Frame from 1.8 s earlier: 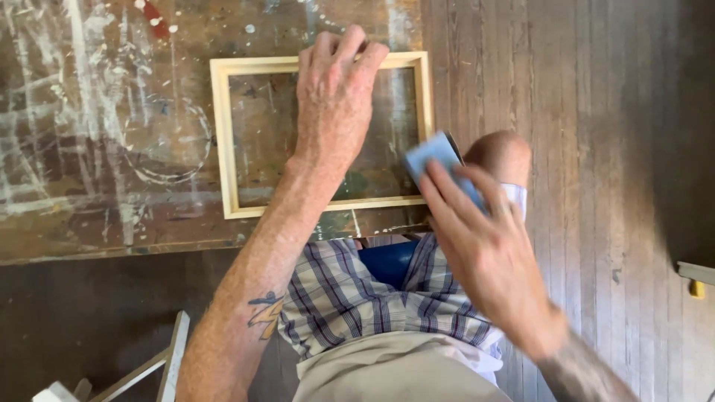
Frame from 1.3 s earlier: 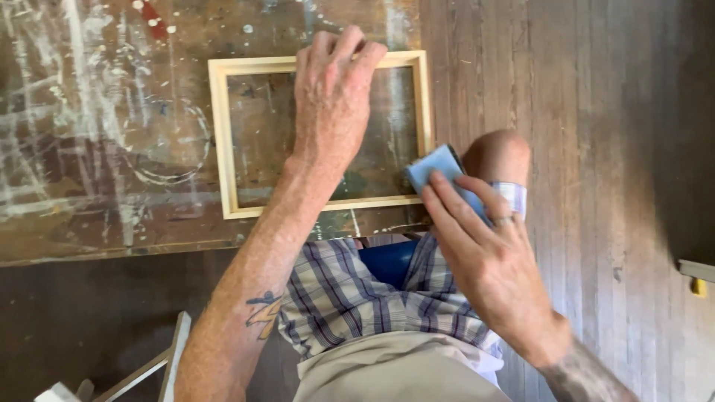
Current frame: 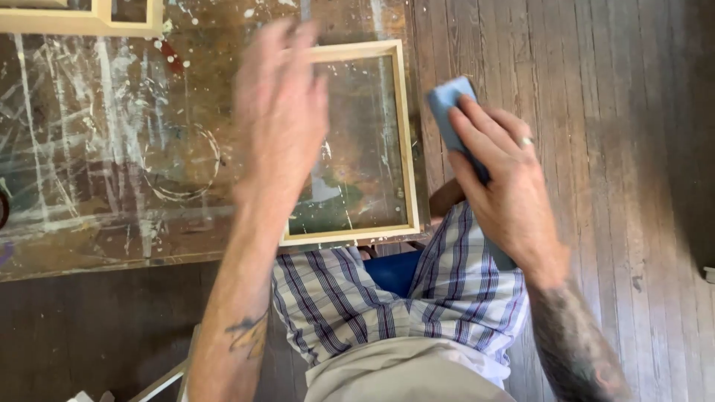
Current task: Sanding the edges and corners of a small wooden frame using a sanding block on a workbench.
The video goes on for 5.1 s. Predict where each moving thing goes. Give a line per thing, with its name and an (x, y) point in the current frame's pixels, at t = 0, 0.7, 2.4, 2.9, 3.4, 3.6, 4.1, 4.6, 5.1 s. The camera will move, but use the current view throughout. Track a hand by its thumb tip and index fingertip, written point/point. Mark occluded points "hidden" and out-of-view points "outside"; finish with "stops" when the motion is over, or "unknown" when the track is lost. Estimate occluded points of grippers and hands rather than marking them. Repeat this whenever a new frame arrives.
blue sanding block: (478, 168) (437, 207) (425, 125) (426, 121) (430, 127) (432, 169) stops
left hand: (318, 80)/(304, 31) (364, 46)/(358, 45) (364, 49)/(360, 42) (365, 47)/(361, 44) (364, 47)/(359, 44) (363, 47)/(358, 46) (363, 46)/(354, 46) (365, 50)/(356, 49) (362, 53)/(355, 48)
right hand: (452, 156)/(452, 111) (412, 211)/(402, 163) (400, 130)/(387, 87) (401, 128)/(388, 82) (402, 134)/(389, 93) (407, 179)/(395, 133) (406, 180)/(398, 132) (407, 172)/(394, 125) (410, 174)/(394, 128)

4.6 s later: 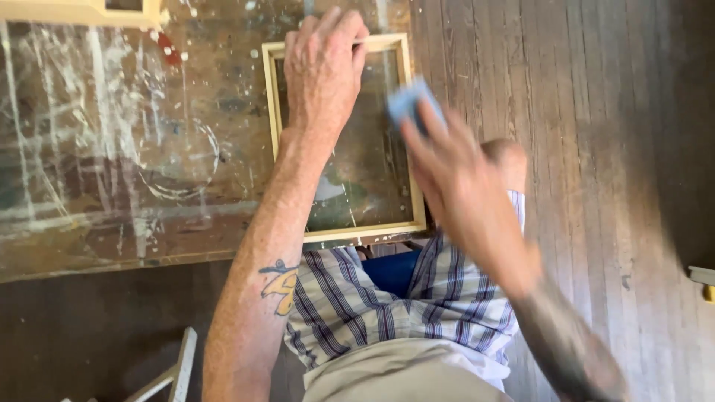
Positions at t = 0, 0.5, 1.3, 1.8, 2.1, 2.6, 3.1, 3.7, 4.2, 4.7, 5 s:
small rectangular wooden frame: (345, 138) (341, 138) (343, 131) (348, 136) (346, 143) (350, 135) (362, 142) (362, 130) (357, 140) stops
blue sanding block: (445, 154) (442, 156) (447, 151) (562, 208) (531, 223) (525, 245) (519, 263) (491, 250) (433, 240) (423, 241) (416, 255)
left hand: (367, 39)/(358, 37) (364, 42)/(357, 36) (367, 37)/(360, 35) (300, 186)/(267, 162) (300, 198)/(276, 181) (368, 263)/(359, 238) (351, 234)/(313, 217) (273, 154)/(269, 134) (266, 163)/(250, 146) (279, 153)/(259, 145) (279, 153)/(258, 146)
right hand: (414, 164)/(401, 115) (416, 166)/(401, 118) (428, 160)/(406, 112) (577, 160)/(553, 141) (544, 182)/(515, 171) (538, 210)/(512, 191) (533, 224)/(493, 212) (466, 260)/(472, 218) (405, 251)/(397, 219) (400, 259)/(390, 222) (391, 272)/(382, 233)

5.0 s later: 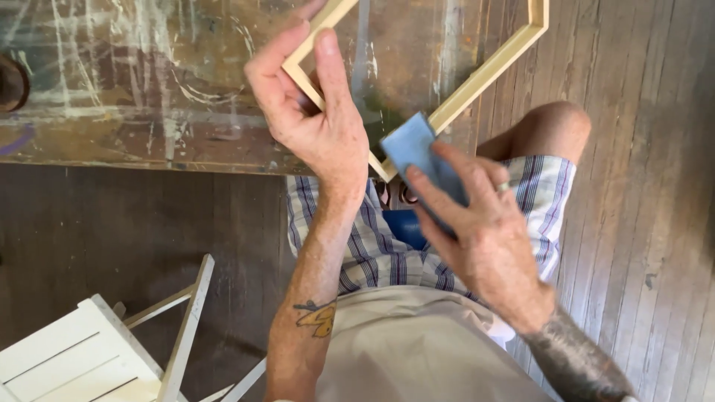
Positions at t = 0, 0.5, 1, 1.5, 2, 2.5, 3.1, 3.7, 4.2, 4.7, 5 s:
small rectangular wooden frame: (413, 47) (409, 45) (414, 41) (422, 32) (429, 30) (432, 25) (444, 17) stops
blue sanding block: (449, 195) (436, 217) (446, 192) (514, 153) (500, 130) (499, 177) (580, 74) (558, 108) (584, 77) (603, 70) (607, 102)
left hand: (326, 47)/(305, 34) (331, 48)/(306, 34) (325, 45)/(304, 34) (324, 38)/(307, 28) (322, 32)/(307, 25) (324, 30)/(309, 25) (330, 29)/(312, 29) (330, 33)/(308, 30) (323, 33)/(308, 35) stops
right hand: (419, 211)/(417, 165) (406, 218)/(407, 175) (426, 208)/(415, 162) (475, 170)/(467, 121) (482, 138)/(457, 101) (505, 178)/(457, 134) (532, 93)/(530, 40) (533, 131)/(520, 81) (534, 106)/(527, 51) (563, 95)/(555, 43) (577, 126)/(558, 75)

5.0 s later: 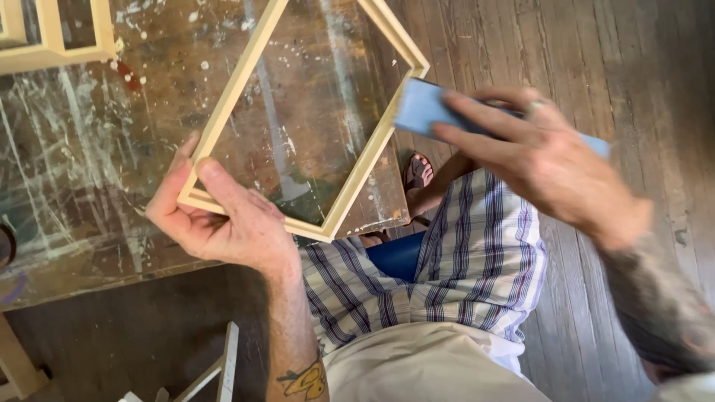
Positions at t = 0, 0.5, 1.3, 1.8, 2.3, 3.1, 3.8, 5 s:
small rectangular wooden frame: (306, 121) (304, 121) (303, 122) (273, 117) (236, 111) (238, 121) (235, 137) (237, 126)
blue sanding block: (498, 132) (512, 138) (435, 189) (416, 198) (392, 193) (394, 201) (419, 222) (410, 197)
right hand: (484, 155)/(444, 121) (489, 156)/(466, 118) (474, 161)/(394, 166) (410, 218)/(374, 185) (382, 204)/(353, 177) (383, 212)/(351, 186) (407, 219)/(366, 195) (381, 212)/(355, 177)

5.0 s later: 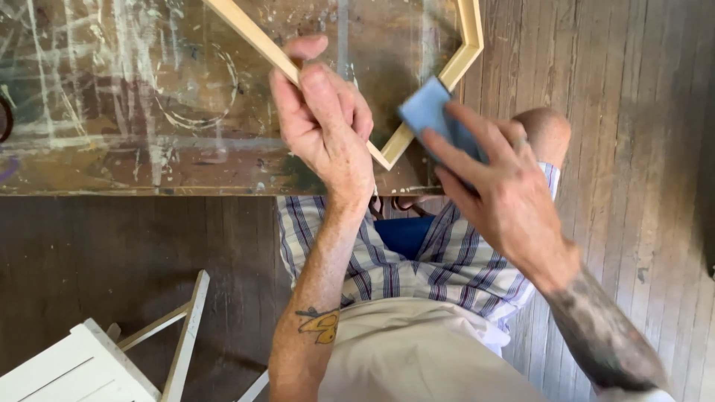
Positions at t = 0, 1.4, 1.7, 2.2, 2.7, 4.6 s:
small rectangular wooden frame: (341, 33) (343, 22) (343, 16) (347, 8) (345, 3) outside
blue sanding block: (471, 165) (517, 118) (533, 103) (539, 93) (502, 125) (575, 133)
left hand: (311, 80)/(321, 53) (308, 77)/(317, 49) (308, 79)/(318, 52) (314, 76)/(326, 58) (311, 81)/(321, 59) (291, 59)/(310, 30)
right hand: (432, 176)/(422, 131) (474, 140)/(458, 98) (490, 118)/(470, 81) (494, 114)/(478, 79) (473, 153)/(453, 103) (540, 151)/(518, 107)

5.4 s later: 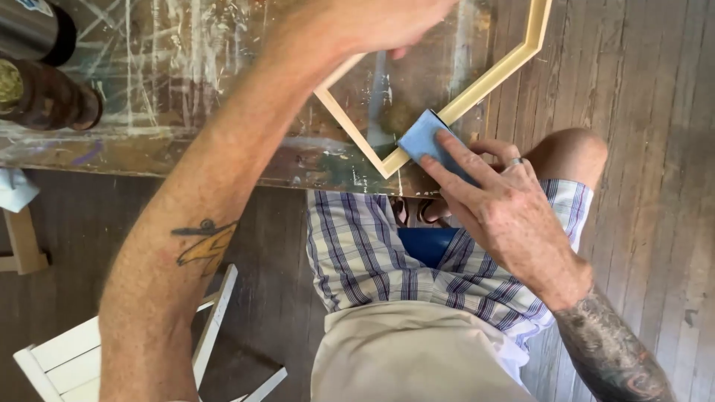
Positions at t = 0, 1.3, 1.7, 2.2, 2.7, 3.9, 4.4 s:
small rectangular wooden frame: (430, 56) (386, 77) (389, 71) (394, 65) (399, 62) (410, 60) (455, 85)
blue sanding block: (471, 183) (445, 198) (439, 206) (477, 153) (482, 167) (492, 150) (486, 193)
left hand: outside/(432, 26) (323, 86)/(326, 68) (320, 86)/(320, 67) (318, 89)/(317, 67) (318, 87)/(318, 71) (320, 91)/(322, 79) (378, 159)/(391, 150)
right hand: (446, 194)/(427, 155) (416, 208)/(409, 165) (416, 212)/(404, 169) (442, 181)/(432, 145) (452, 188)/(443, 149) (467, 181)/(449, 138) (449, 211)/(431, 164)

